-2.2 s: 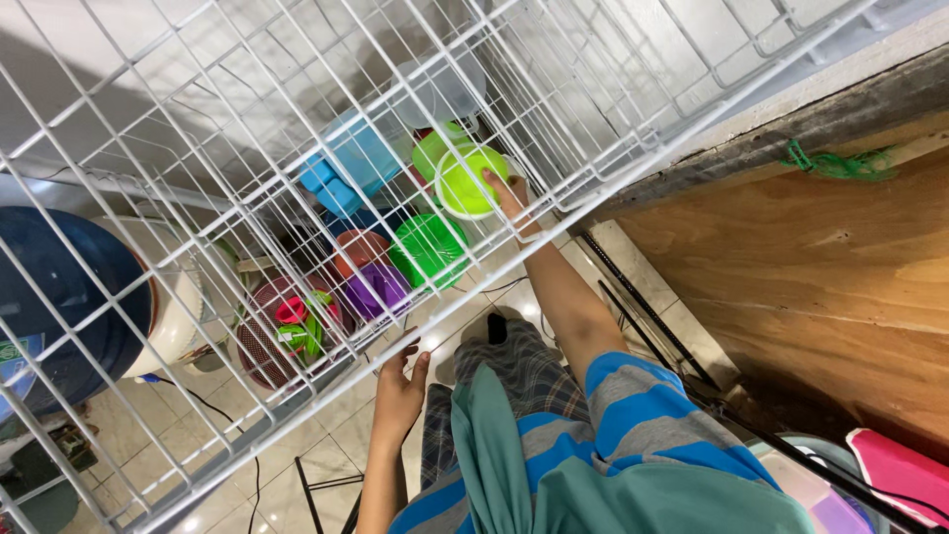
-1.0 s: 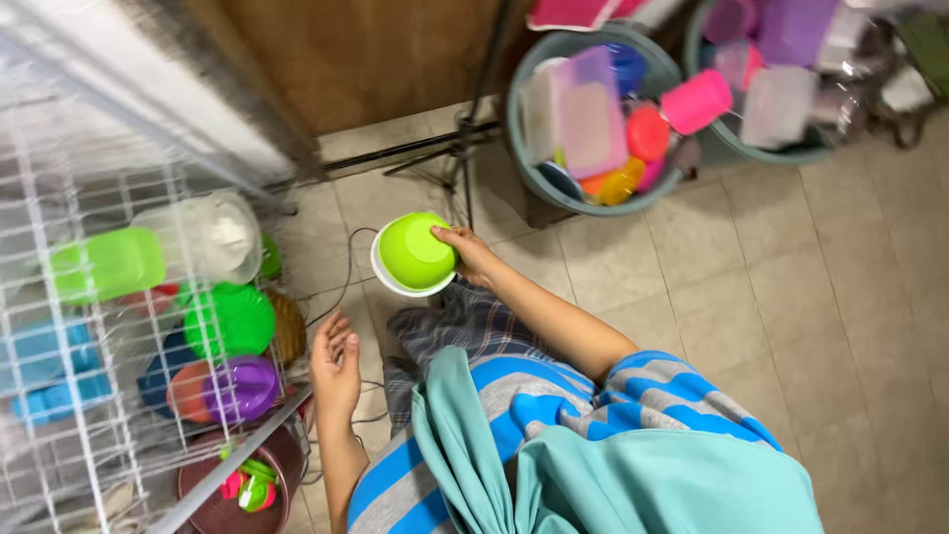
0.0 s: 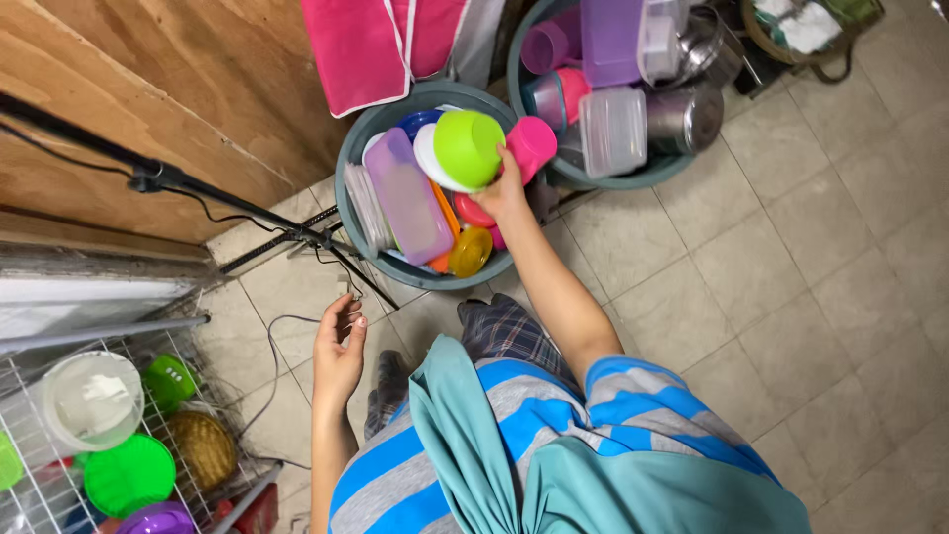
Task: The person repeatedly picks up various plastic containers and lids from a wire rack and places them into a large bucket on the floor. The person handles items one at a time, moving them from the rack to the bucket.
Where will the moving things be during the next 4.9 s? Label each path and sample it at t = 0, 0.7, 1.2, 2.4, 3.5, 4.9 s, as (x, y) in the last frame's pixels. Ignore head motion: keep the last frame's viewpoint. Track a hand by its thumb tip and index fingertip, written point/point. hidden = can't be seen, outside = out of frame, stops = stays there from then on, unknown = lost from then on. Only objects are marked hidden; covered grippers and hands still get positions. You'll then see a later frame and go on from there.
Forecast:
lime green and white nested bowls: (461, 150) (466, 128) (476, 148) stops
green rectangular plastic container: (7, 461) (7, 461) (7, 461) (7, 461) (11, 459) (454, 287)
left hand: (364, 318)/(351, 294) (358, 305)/(339, 287) (351, 313)/(330, 293) outside outside (311, 416)/(294, 388)
right hand: (501, 146)/(481, 146) (486, 124)/(468, 126) (452, 155)/(447, 157) (209, 467)/(194, 459) (31, 498)/outside (452, 345)/(478, 284)

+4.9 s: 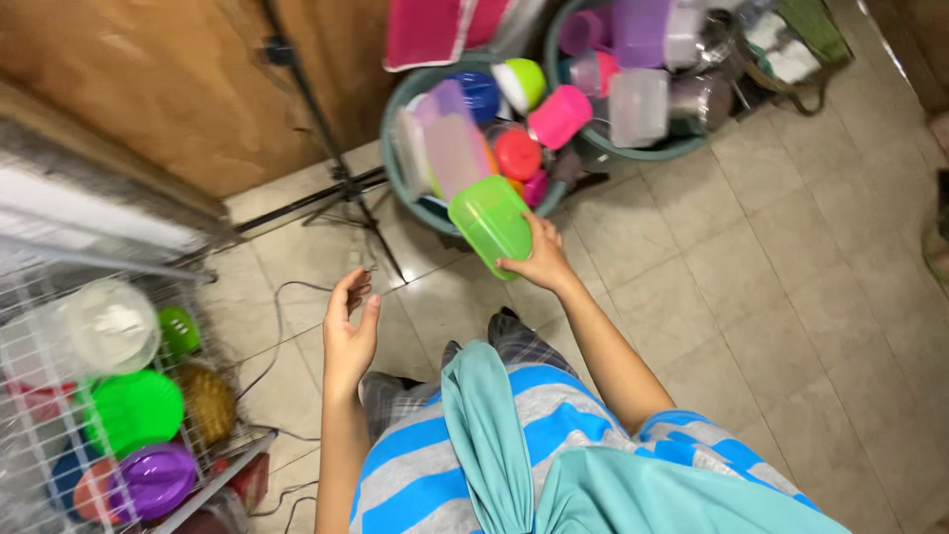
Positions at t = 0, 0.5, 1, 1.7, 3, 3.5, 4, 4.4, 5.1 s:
green rectangular plastic container: (494, 225) (659, 169) (632, 44) (608, 73) (587, 104) stops
left hand: (377, 298)/(362, 271) (507, 238)/(496, 213) (530, 153)/(520, 130) (535, 112)/(525, 88) (544, 156)/(517, 136) (446, 332)/(407, 334) (308, 500)/(271, 508) (212, 519)/(174, 531) (67, 508)/(44, 509)
right hand: (500, 265)/(528, 210) (636, 214)/(684, 171) (615, 93)/(654, 39) (602, 113)/(633, 63) (582, 121)/(594, 63) (453, 254)/(429, 229) (323, 376)/(295, 367) (206, 410)/(175, 404) (2, 403)/outside

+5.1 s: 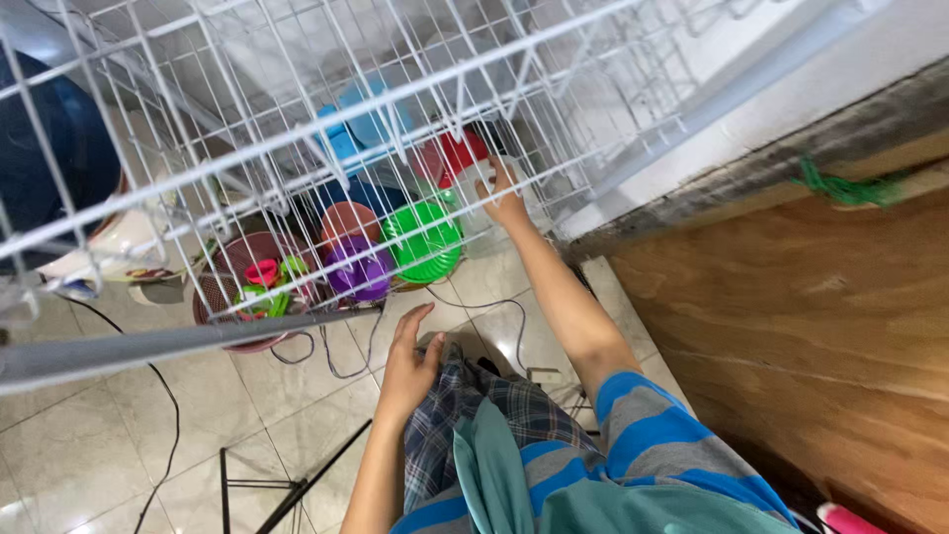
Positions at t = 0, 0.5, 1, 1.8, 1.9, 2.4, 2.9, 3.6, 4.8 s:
clear plastic jug with handle: (457, 86) (474, 98) (514, 220) outside outside outside outside outside outside
left hand: (440, 337)/(431, 306) (427, 316)/(417, 291) (449, 331)/(446, 301) (631, 486)/(651, 465) (657, 533)/(678, 514) outside outside outside outside
right hand: (476, 183)/(488, 157) (473, 155)/(476, 142) (524, 269)/(522, 257) outside outside outside outside outside outside

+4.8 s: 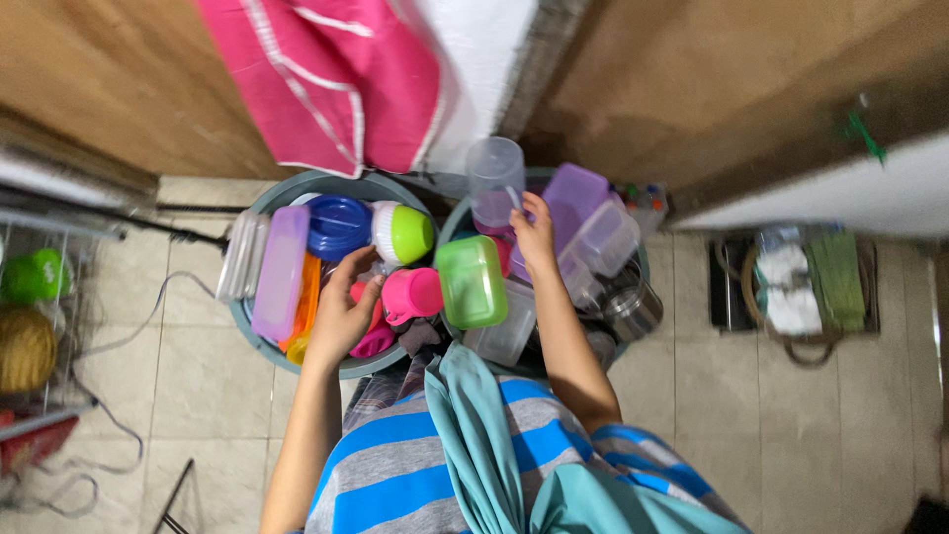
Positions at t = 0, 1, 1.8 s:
clear plastic jug with handle: (495, 179) (363, 330) hidden
left hand: (382, 279)/(374, 248) outside outside
right hand: (515, 213)/(525, 196) (152, 454)/(138, 445) outside

